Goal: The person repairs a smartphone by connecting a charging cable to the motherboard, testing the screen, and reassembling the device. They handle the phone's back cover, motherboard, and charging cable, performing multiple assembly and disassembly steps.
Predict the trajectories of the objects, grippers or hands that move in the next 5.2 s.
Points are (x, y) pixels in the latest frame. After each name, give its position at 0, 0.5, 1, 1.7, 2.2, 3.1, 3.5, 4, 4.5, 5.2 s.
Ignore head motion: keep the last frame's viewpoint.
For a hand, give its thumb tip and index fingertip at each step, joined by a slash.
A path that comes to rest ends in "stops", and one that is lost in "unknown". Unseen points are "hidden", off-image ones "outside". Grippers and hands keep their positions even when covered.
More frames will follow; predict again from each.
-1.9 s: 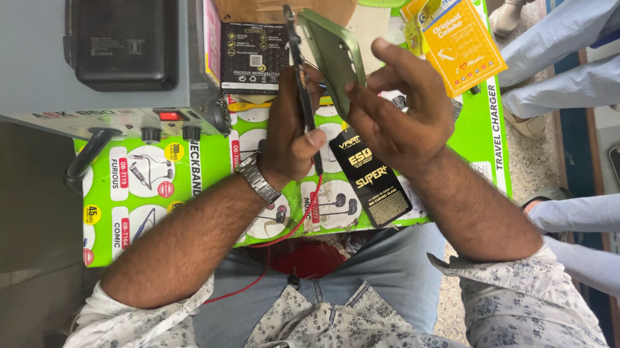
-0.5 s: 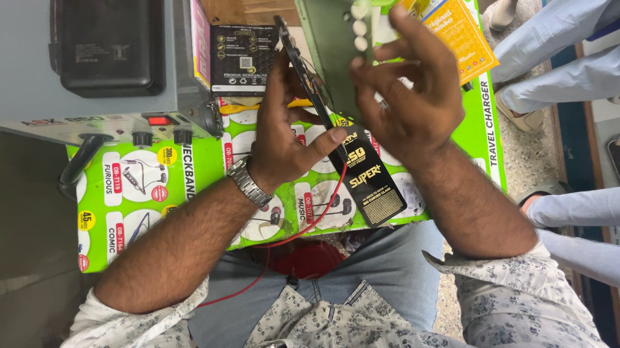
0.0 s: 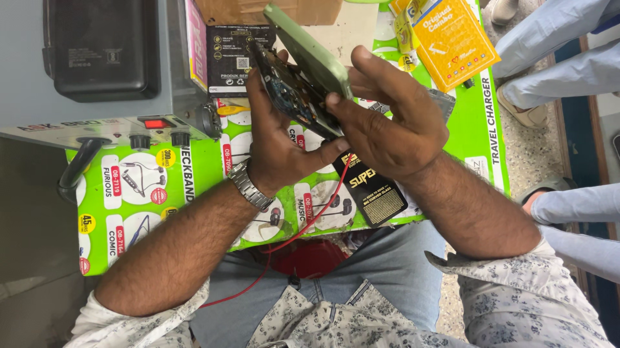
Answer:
opened smartphone body with exposed motherboard: (293, 92) (297, 94) (291, 110) (270, 114) (233, 85) (211, 77) (203, 75) (293, 104) (307, 183) (309, 177)
light green phone back cover: (310, 53) (317, 61) (308, 82) (311, 88) (353, 100) (339, 124) (339, 124) (339, 124) (326, 124) (337, 96)
red charging cable: (281, 246) (281, 247) (283, 247) (282, 248) (282, 243) (279, 243) (284, 253) (332, 237) stops
left hand: (343, 144)/(271, 62) (347, 143)/(281, 67) (343, 137)/(271, 71) (338, 147)/(263, 89) (267, 129)/(225, 37) (261, 116)/(172, 28) (249, 116)/(182, 25) (276, 136)/(317, 89) (305, 199)/(331, 182) (308, 176)/(326, 152)
right hand: (335, 96)/(337, 93) (343, 80)/(352, 84) (329, 118)/(342, 124) (334, 137)/(320, 129) (363, 69)/(346, 60) (315, 108)/(310, 110) (301, 169)/(302, 166) (345, 121)/(355, 67) (354, 143)/(351, 93) (369, 91)/(372, 82)

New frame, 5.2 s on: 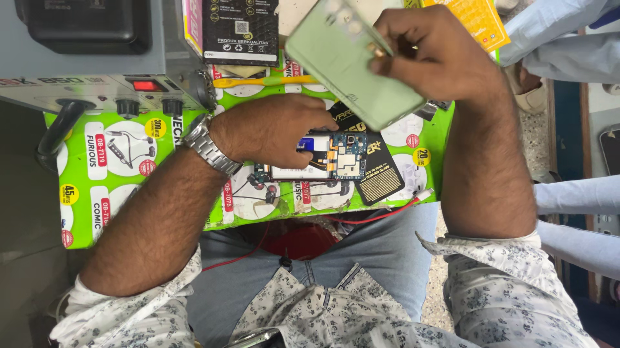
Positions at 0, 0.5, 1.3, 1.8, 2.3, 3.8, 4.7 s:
opened smartphone body with exposed motherboard: (310, 158) (312, 157) (312, 157) (297, 154) (318, 157) (303, 142) (303, 142)
light green phone back cover: (355, 64) (374, 70) (350, 69) (233, 73) (206, 87) (128, 130) (275, 63)
left hand: (309, 157)/(329, 133) (328, 162)/(345, 70) (341, 119)/(324, 56) (301, 86)/(272, 24) (289, 88)/(258, 20) (270, 115)/(281, 50) (270, 39)/(272, 16)
right hand: (379, 68)/(384, 60) (371, 73)/(378, 55) (371, 92)/(361, 46) (308, 180)/(282, 120) (290, 150)/(302, 91) (298, 120)/(321, 80) (364, 36)/(376, 7)

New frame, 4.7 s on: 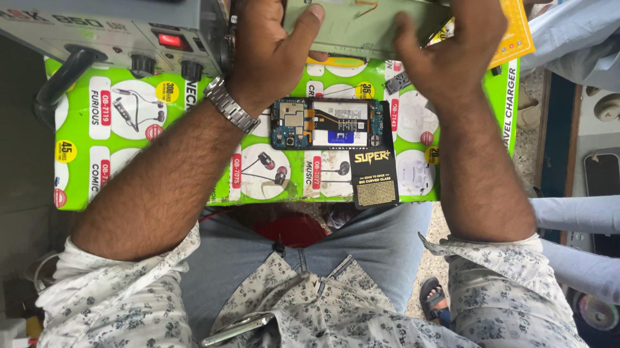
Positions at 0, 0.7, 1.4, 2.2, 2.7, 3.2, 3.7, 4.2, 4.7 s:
opened smartphone body with exposed motherboard: (326, 124) (326, 124) (326, 124) (314, 130) (313, 130) (312, 132) (311, 131) (316, 131) (318, 129)
light green phone back cover: (363, 24) (345, 44) (331, 82) (339, 95) (342, 93) (340, 96) (340, 93) stops
left hand: (317, 13)/outside (316, 48)/(321, 34) (323, 92)/(312, 69) (317, 115)/(333, 83) (324, 116)/(342, 81) (320, 118)/(337, 85) (325, 116)/(339, 86) (323, 127)/(342, 86) (322, 122)/(343, 86)
right hand: (408, 26)/outside (355, 58)/(359, 56) (332, 103)/(328, 101) (325, 129)/(320, 129) (333, 133)/(316, 129) (343, 145)/(322, 138) (336, 143)/(316, 137) (333, 139)/(322, 135) (338, 138)/(320, 131)

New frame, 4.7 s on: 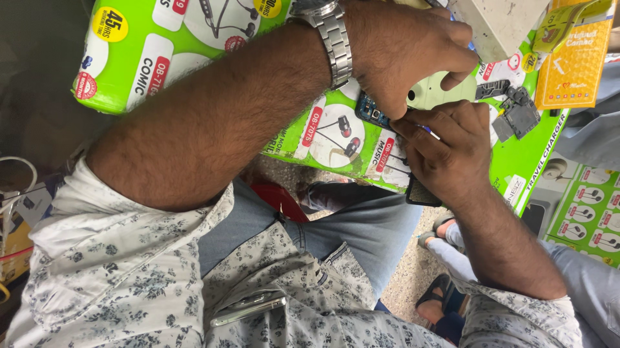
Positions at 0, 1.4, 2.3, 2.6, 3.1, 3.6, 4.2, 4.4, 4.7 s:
opened smartphone body with exposed motherboard: (383, 116) (409, 122) (406, 124) (415, 124) (415, 126) (443, 107) (458, 83) (452, 79) (482, 65)
light green phone back cover: (439, 89) (447, 95) (443, 95) (446, 100) (454, 98) (469, 87) (487, 51) (485, 54) (445, 87)
left hand: (393, 110)/(442, 83) (419, 105)/(446, 76) (413, 108)/(443, 76) (411, 107)/(442, 75) (411, 113)/(441, 77) (436, 81)/(442, 65) (501, 15)/(475, 24) (502, 6)/(471, 23) (483, 1)/(487, 15)
right hand: (403, 134)/(395, 120) (428, 115)/(445, 116) (427, 108)/(445, 115) (415, 155)/(442, 144) (411, 151)/(437, 104) (451, 119)/(462, 106) (471, 98)/(489, 83) (466, 95)/(482, 77) (500, 90)/(513, 79)

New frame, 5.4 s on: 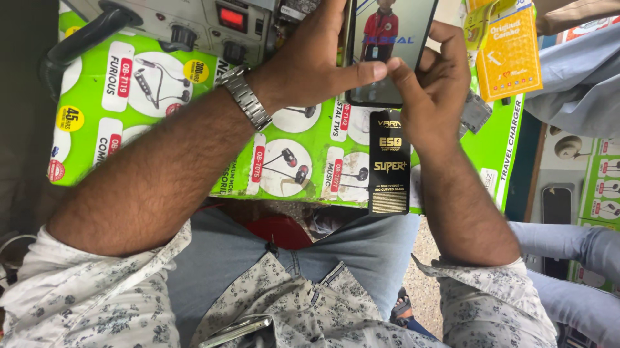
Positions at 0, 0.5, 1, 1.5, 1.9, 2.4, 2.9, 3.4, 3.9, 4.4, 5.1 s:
opened smartphone body with exposed motherboard: (387, 43) (384, 47) (386, 49) (401, 31) (398, 23) (396, 22) (391, 26) (380, 20) (362, 20) (376, 26) (374, 35)
light green phone back cover: hidden hidden (346, 56) (364, 32) (359, 23) (358, 23) (351, 25) (338, 18) (322, 19) (357, 9) (357, 15)
red charging cable: hidden hidden hidden hidden (137, 237) (222, 256) (174, 257) (1, 325) stops
left hand: (374, 71)/outside (366, 58)/outside (380, 50)/outside (345, 122)/(318, 44) (208, 219)/(197, 207) (207, 257)/(203, 255) (175, 266)/(161, 238) (295, 79)/(280, 32) (312, 3)/outside (350, 28)/outside (351, 28)/(374, 5)
right hand: (392, 58)/(415, 31) (388, 59)/(422, 30) (400, 59)/(376, 46) (433, 22)/(399, 20) (433, 16)/(398, 10) (429, 20)/(391, 16) (430, 22)/(392, 8) (416, 27)/(378, 10) (377, 39)/outside (335, 79)/(388, 5) (345, 79)/(376, 15)

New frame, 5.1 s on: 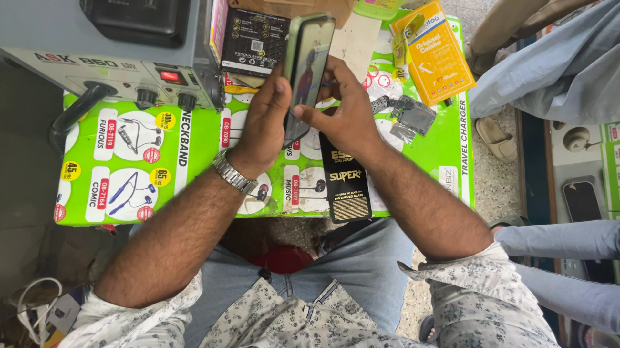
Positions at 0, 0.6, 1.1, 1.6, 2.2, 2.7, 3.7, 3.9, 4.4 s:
opened smartphone body with exposed motherboard: (310, 77) (298, 78) (307, 84) (308, 86) (316, 96) (331, 85) (312, 104) (308, 104) (306, 106)
light green phone back cover: (292, 66) (274, 64) (299, 76) (298, 79) (292, 86) (271, 87) (268, 88) stops
left hand: (279, 80)/(305, 56) (267, 74)/(302, 55) (299, 94)/(296, 51) (303, 96)/(290, 61) (292, 89)/(285, 63) (280, 80)/(272, 55) (292, 93)/(246, 47) stops
right hand: (297, 114)/(312, 61) (298, 100)/(313, 52) (291, 129)/(310, 58) (294, 123)/(301, 66) (315, 110)/(305, 58) (346, 92)/(311, 62) (299, 146)/(294, 82) (296, 147)/(294, 77) (297, 150)/(298, 66)

